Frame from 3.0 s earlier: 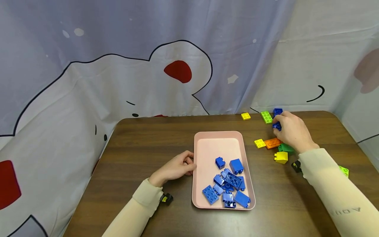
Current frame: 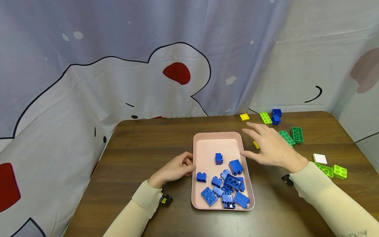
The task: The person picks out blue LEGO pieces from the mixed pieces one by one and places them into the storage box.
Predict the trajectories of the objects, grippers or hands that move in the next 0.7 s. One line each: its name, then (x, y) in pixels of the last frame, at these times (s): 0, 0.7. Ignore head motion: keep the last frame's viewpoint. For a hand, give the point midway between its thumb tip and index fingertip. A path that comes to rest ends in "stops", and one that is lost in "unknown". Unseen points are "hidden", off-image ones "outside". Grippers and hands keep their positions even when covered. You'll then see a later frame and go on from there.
right hand: (240, 141) (251, 123)

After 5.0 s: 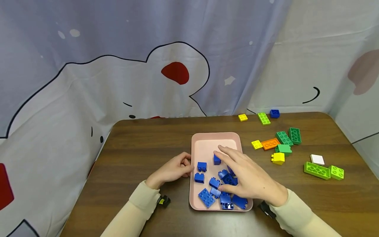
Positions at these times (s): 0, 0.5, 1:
right hand: (214, 168) (224, 159) (244, 133)

